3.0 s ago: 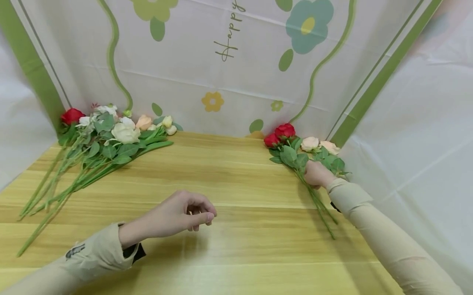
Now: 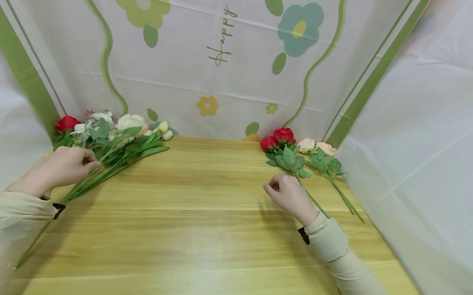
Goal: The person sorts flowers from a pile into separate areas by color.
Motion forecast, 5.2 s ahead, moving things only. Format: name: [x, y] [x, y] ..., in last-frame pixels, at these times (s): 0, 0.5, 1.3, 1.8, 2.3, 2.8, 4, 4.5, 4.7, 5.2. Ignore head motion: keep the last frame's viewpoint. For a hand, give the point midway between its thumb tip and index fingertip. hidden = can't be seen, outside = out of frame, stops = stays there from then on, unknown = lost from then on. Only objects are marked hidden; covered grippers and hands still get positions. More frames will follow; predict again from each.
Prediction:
short-stemmed white rose: [106, 153] [169, 147] [196, 175] [228, 157] [250, 161] [249, 164] stops
left hand: [95, 168] [166, 171] [198, 205] [192, 195] [188, 195] [181, 192] unknown
right hand: [265, 189] [243, 199] [197, 235] [231, 198] [258, 186] [256, 183] [276, 186] stops

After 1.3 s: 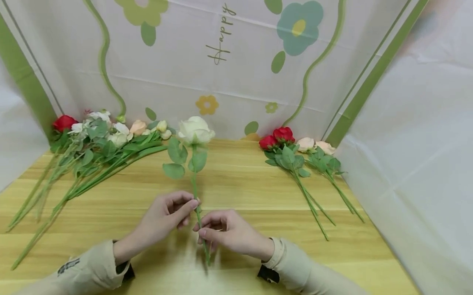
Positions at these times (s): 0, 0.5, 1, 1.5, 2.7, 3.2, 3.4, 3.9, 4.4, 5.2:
short-stemmed white rose: [194, 176] [227, 157] [250, 160] stops
long-stemmed white rose: [79, 178] [79, 178] [79, 178] [79, 178] [79, 178] [77, 175] [76, 174] [75, 173] [77, 139] [203, 132]
left hand: [197, 205] [190, 195] [186, 195] [179, 193] unknown
right hand: [196, 235] [230, 198] [257, 186] [256, 183] [275, 186] [276, 188] [277, 188] [276, 190] [272, 190] [226, 192]

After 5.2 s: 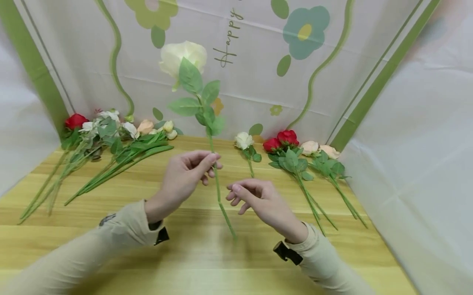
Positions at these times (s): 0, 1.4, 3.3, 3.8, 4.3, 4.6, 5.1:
long-stemmed white rose: [208, 131] [240, 169] [235, 169] stops
small white tulip: hidden hidden [133, 149] [133, 134] [190, 149] [216, 159] [210, 156]
left hand: [216, 159] [219, 186] [105, 169] [120, 158] [186, 172] [211, 187] [204, 192]
right hand: [229, 191] [257, 194] [251, 196] [250, 193] [238, 183] [215, 174] [206, 169]

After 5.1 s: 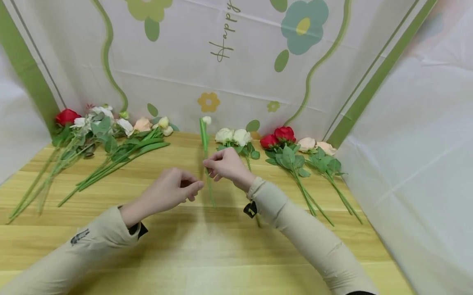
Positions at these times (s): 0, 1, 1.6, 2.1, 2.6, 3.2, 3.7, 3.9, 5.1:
pale yellow tulip: [136, 145] [136, 145] [136, 145] [135, 146] [132, 144] [143, 116] [205, 145] [214, 149] [205, 160]
right hand: [202, 167] [218, 165] [229, 183] [228, 186] [228, 186] [227, 185] [215, 177] [214, 179] [218, 172]

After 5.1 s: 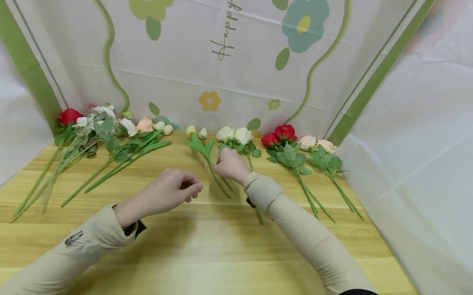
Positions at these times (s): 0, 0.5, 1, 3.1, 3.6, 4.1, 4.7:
white tulip: [132, 151] [132, 151] [132, 151] [129, 148] [127, 132] [161, 115] [198, 130]
left hand: [200, 192] [198, 197] [195, 201] [108, 168] [108, 150] [154, 145] [207, 164]
right hand: [220, 170] [212, 172] [208, 172] [243, 197] [242, 197] [232, 190] [209, 181]

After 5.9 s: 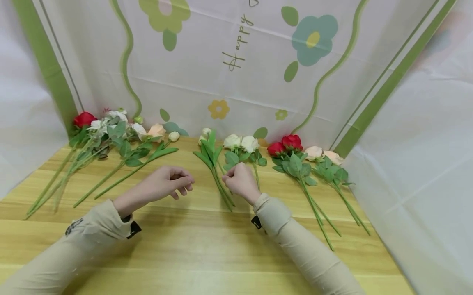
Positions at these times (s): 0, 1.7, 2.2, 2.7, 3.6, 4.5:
white tulip: [147, 161] [147, 161] hidden hidden [203, 134] [220, 158]
right hand: [223, 184] [226, 198] [225, 197] [225, 198] [217, 181] [215, 178]

